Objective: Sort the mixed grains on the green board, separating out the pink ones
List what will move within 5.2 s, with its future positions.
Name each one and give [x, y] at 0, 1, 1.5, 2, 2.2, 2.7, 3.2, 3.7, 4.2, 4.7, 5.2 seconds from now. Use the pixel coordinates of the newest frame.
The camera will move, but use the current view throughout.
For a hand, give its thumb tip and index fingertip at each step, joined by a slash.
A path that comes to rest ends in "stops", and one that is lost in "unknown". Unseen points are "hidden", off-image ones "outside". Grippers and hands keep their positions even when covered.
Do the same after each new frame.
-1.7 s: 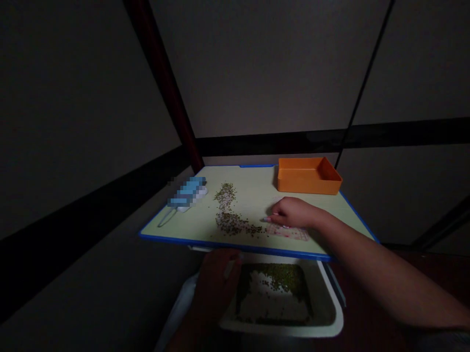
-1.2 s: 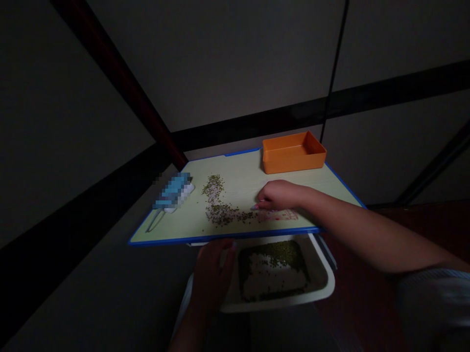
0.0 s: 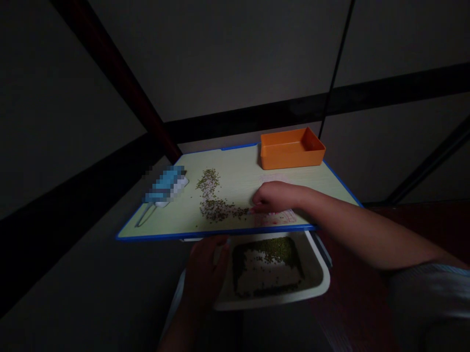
pink transparent protractor: [274, 216] [271, 206] [271, 202] [270, 208] [270, 210] [274, 215] [273, 215] [269, 210] [270, 211] [268, 205] [265, 210]
right hand: [252, 212]/[265, 213] [252, 197]/[263, 197] [253, 192]/[264, 193] [250, 202]/[262, 201] [251, 206]/[263, 205] [252, 212]/[265, 211] [252, 212]/[266, 210] [250, 202]/[264, 202] [249, 205]/[263, 205] [249, 195]/[262, 196] [244, 203]/[258, 204]

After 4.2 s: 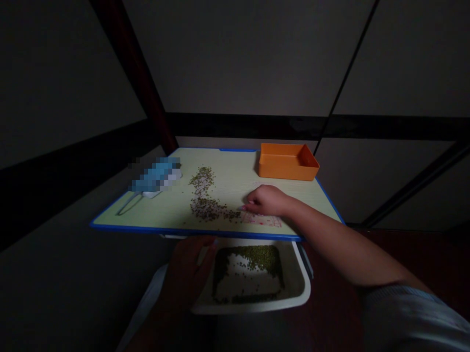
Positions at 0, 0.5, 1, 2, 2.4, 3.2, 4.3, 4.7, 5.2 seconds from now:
pink transparent protractor: [261, 218] [261, 211] [257, 216] [255, 224] [258, 218] [268, 205] [259, 176] [258, 210] [250, 213]
right hand: [243, 209]/[256, 211] [244, 199]/[255, 202] [238, 206]/[251, 209] [236, 216]/[248, 215] [239, 209]/[252, 208] [252, 201]/[264, 194] [263, 176]/[262, 171] [254, 205]/[263, 207] [242, 209]/[256, 209]

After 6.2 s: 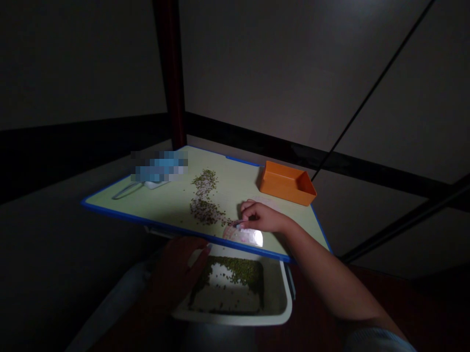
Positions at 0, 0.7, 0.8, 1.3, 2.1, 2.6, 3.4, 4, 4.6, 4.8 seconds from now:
pink transparent protractor: [243, 235] [232, 228] [231, 228] [233, 232] [253, 215] [254, 220] [263, 207] [252, 213] [257, 199] [255, 197]
right hand: [237, 229]/[250, 229] [228, 223]/[237, 222] [226, 224]/[236, 223] [225, 227]/[239, 226] [249, 207]/[261, 212] [248, 215]/[260, 219] [261, 200]/[267, 204] [249, 204]/[258, 211] [261, 189]/[267, 199] [262, 186]/[270, 197]

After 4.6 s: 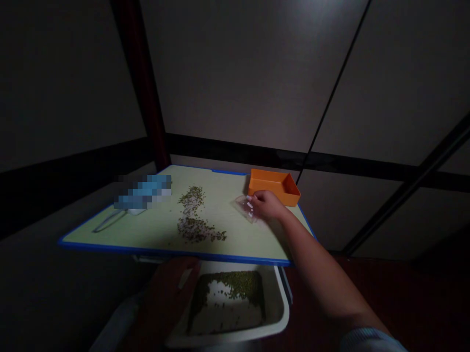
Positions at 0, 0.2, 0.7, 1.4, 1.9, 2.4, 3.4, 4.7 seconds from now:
pink transparent protractor: [245, 208] [242, 207] [244, 211] [246, 214] [247, 215] [241, 225] [240, 231] [248, 230]
right hand: [247, 198]/[255, 207] [247, 196]/[257, 204] [245, 202]/[255, 209] [244, 207]/[254, 211] [244, 208]/[253, 213] [237, 219]/[249, 222] [234, 226]/[244, 228] [244, 223]/[253, 227]

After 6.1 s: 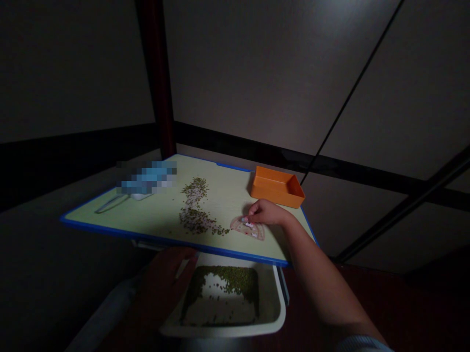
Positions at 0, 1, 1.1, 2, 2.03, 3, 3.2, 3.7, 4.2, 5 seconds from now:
pink transparent protractor: [248, 228] [242, 226] [242, 227] [240, 241] [240, 241] [240, 242] [239, 243] [245, 221] [245, 226] [237, 238]
right hand: [245, 221]/[252, 226] [237, 223]/[246, 223] [237, 223]/[245, 223] [237, 236]/[246, 235] [237, 236]/[246, 236] [235, 238]/[246, 240] [235, 238]/[247, 240] [241, 213]/[252, 221] [242, 218]/[251, 223] [231, 232]/[245, 236]

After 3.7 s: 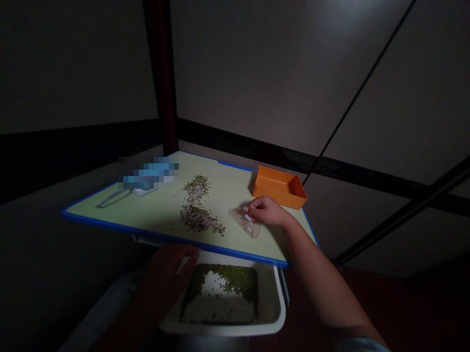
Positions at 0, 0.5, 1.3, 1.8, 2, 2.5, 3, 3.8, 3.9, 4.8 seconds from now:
pink transparent protractor: [246, 220] [246, 225] [238, 237] [244, 233] [247, 231] [250, 228] [254, 226] [251, 230] [253, 230] [245, 228]
right hand: [243, 212]/[253, 220] [244, 217]/[252, 223] [233, 230]/[247, 236] [242, 226]/[251, 232] [244, 223]/[253, 229] [248, 221]/[255, 226] [253, 217]/[262, 222] [248, 224]/[258, 228] [250, 223]/[259, 227] [244, 221]/[251, 226]

